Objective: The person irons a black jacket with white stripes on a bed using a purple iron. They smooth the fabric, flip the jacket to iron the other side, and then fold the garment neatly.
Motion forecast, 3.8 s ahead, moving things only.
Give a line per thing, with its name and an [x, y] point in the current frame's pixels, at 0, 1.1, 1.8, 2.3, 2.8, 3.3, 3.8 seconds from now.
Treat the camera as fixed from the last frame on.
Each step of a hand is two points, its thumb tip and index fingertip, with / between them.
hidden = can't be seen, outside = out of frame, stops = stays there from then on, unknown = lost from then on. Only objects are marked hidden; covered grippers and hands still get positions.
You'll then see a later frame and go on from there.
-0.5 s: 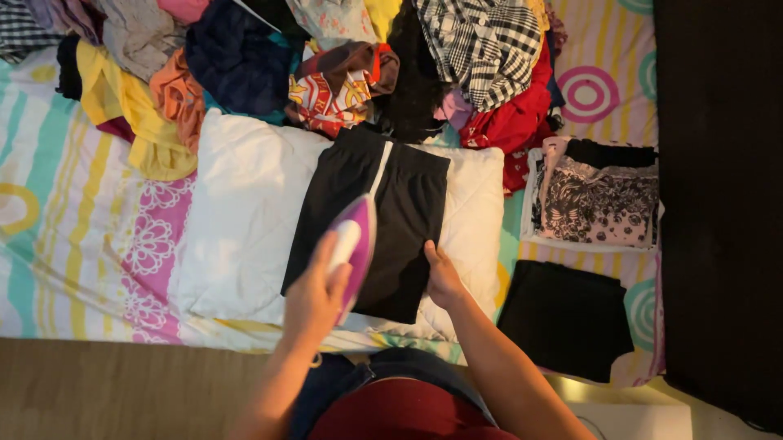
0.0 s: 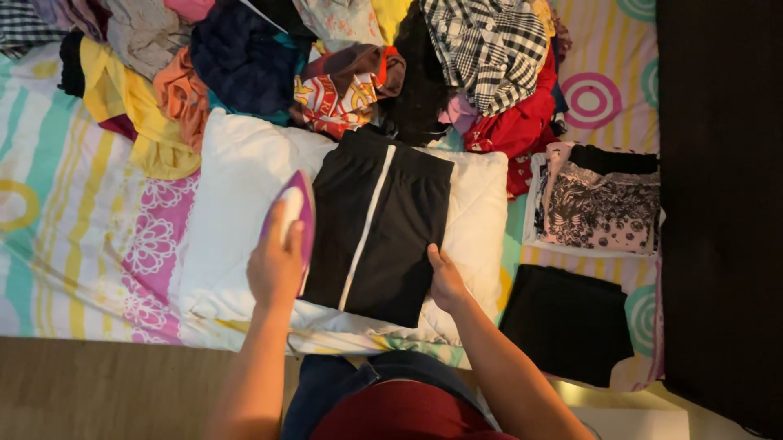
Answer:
purple and white iron: [288, 232] [255, 233] [255, 233] [255, 233] [255, 233] [255, 233] hidden
black jacket with white stripes: [374, 227] [370, 232] [386, 212] [402, 254] [392, 249] [400, 257] [203, 207]
left hand: [300, 224]/[284, 203] [412, 241]/[383, 204] [368, 241]/[378, 209] [351, 275]/[325, 256] [344, 261]/[321, 253] [350, 262]/[349, 255] [104, 247]/[130, 227]
right hand: [431, 245]/[417, 246] [423, 262]/[408, 247] [418, 230]/[413, 196] [444, 263]/[457, 236] [420, 270]/[456, 244] [445, 273]/[448, 253] [266, 232]/[281, 192]

